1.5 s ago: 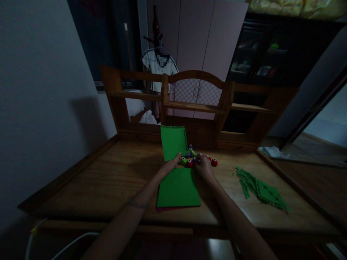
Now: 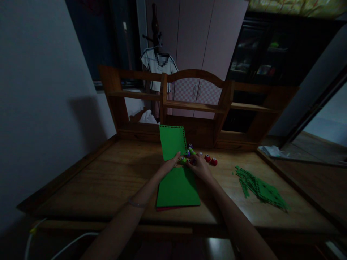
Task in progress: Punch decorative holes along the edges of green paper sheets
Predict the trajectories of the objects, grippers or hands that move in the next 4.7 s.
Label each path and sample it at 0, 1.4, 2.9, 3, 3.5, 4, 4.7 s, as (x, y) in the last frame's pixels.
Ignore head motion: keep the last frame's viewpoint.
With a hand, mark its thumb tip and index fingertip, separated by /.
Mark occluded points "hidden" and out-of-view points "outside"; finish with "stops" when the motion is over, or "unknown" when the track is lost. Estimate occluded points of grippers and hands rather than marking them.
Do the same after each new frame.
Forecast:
right hand: (189, 163)/(190, 159) (188, 164)/(188, 160) (188, 161)/(189, 159) (189, 159)/(190, 158) (192, 155)/(190, 157) (198, 153)/(196, 151) (210, 151)/(208, 149)

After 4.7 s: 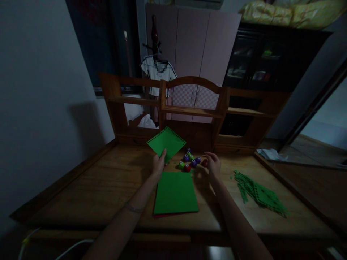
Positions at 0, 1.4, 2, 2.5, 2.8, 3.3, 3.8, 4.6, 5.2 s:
green paper sheet with punched edges: (166, 144) hidden (166, 144) (167, 144) (167, 143) (174, 143) stops
small purple craft punch: (198, 160) (199, 161) (200, 162) (201, 157) (204, 154) (201, 154) (196, 156) (192, 158) (190, 158)
right hand: (208, 155)/(206, 153) (199, 164)/(199, 161) (199, 163)/(200, 162) (199, 159)/(200, 155) (206, 154)/(204, 153) (203, 154)/(202, 151) (195, 158)/(197, 152) (191, 160)/(190, 156) (189, 162)/(189, 156)

